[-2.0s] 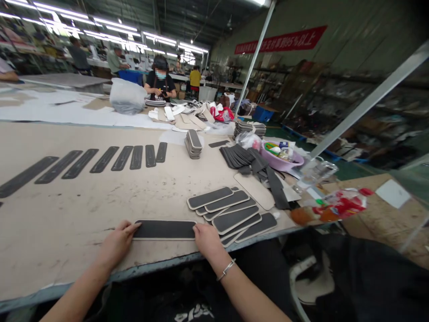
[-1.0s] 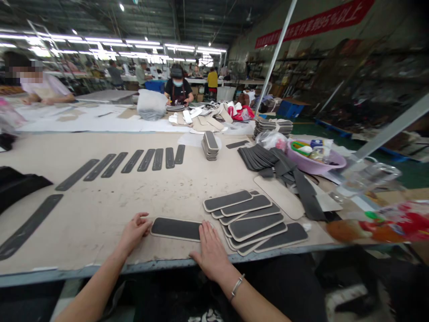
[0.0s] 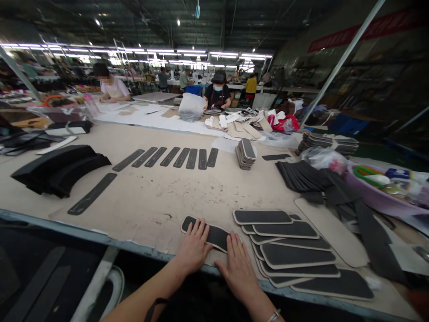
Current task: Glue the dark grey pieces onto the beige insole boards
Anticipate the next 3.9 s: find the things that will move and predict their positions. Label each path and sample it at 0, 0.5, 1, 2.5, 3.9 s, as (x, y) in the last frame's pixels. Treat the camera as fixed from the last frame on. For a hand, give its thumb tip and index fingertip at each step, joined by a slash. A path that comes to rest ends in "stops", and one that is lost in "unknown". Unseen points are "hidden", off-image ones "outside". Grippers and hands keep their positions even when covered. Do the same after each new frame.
beige insole board with dark grey top: (210, 234) (213, 235) (214, 232) (220, 253) (214, 232)
left hand: (211, 245)/(210, 226) (203, 241)/(208, 227) (205, 239)/(207, 224) (216, 216)/(221, 213) (193, 199)/(195, 199)
right hand: (217, 261)/(228, 238) (196, 253)/(206, 224) (217, 258)/(230, 234) (224, 221)/(219, 226) (240, 263)/(238, 258)

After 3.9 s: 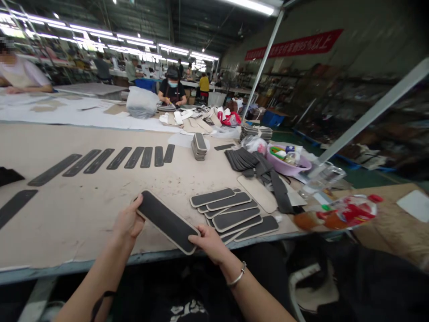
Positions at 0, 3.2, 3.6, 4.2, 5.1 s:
beige insole board with dark grey top: (168, 222) (220, 201) stops
dark grey strip: (169, 153) (178, 173) (161, 223) (171, 225) (172, 225)
left hand: (143, 197)/(145, 196) (158, 173)/(153, 176) (129, 217)/(128, 221) (144, 218)/(141, 224) (146, 218)/(144, 225)
right hand: (188, 238)/(189, 236) (195, 206)/(195, 198) (197, 214)/(193, 216) (200, 221)/(203, 219) (201, 223)/(203, 225)

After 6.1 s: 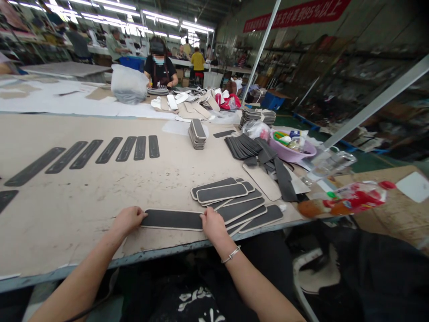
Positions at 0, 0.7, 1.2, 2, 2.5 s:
left hand: (146, 213)/(143, 220) (145, 215)/(141, 219) (146, 212)/(142, 218) (189, 240)/(188, 215) (156, 220)/(159, 204)
right hand: (204, 216)/(205, 216) (205, 215)/(205, 218) (159, 246)/(166, 219) (187, 240)/(191, 218) (188, 233)/(192, 215)

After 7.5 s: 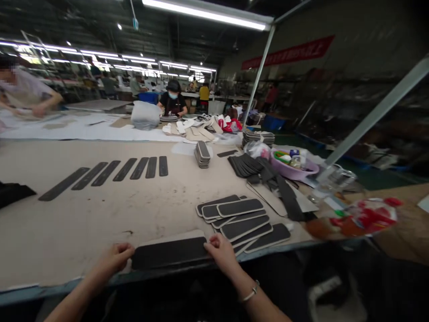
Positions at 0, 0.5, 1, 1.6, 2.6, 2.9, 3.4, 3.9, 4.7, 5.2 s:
dark grey strip: (170, 253) (172, 246) stops
beige insole board: (172, 236) (172, 236) (172, 236) (172, 236) (172, 236) (172, 236) (172, 236) (172, 236) (168, 245) (171, 244)
left hand: (137, 250)/(130, 258) (139, 248)/(134, 255) (138, 250)/(134, 258) (141, 247)/(137, 255) (141, 247)/(138, 251) (139, 248)/(135, 248) (144, 248)/(138, 249) stops
right hand: (206, 244)/(208, 242) (203, 237)/(207, 238) (204, 238)/(207, 241) (204, 236)/(206, 238) (204, 237)/(207, 241) (204, 238)/(207, 241) (203, 236)/(206, 239) (203, 236)/(206, 240) (169, 255)/(172, 232) (189, 256)/(194, 231)

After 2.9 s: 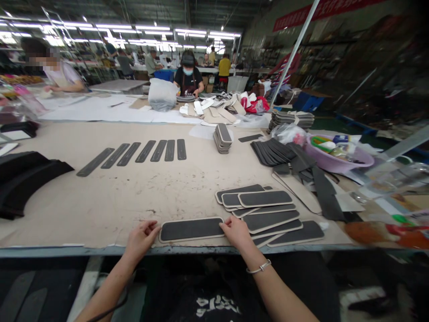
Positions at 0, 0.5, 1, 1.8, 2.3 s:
right hand: (223, 224)/(226, 228) (222, 222)/(226, 226) (223, 222)/(225, 227) (190, 238)/(193, 216) (208, 240)/(213, 216)

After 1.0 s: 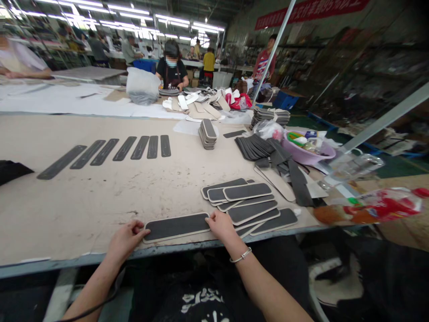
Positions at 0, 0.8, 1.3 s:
right hand: (208, 218)/(211, 222) (174, 238)/(177, 215) (194, 237)/(198, 213)

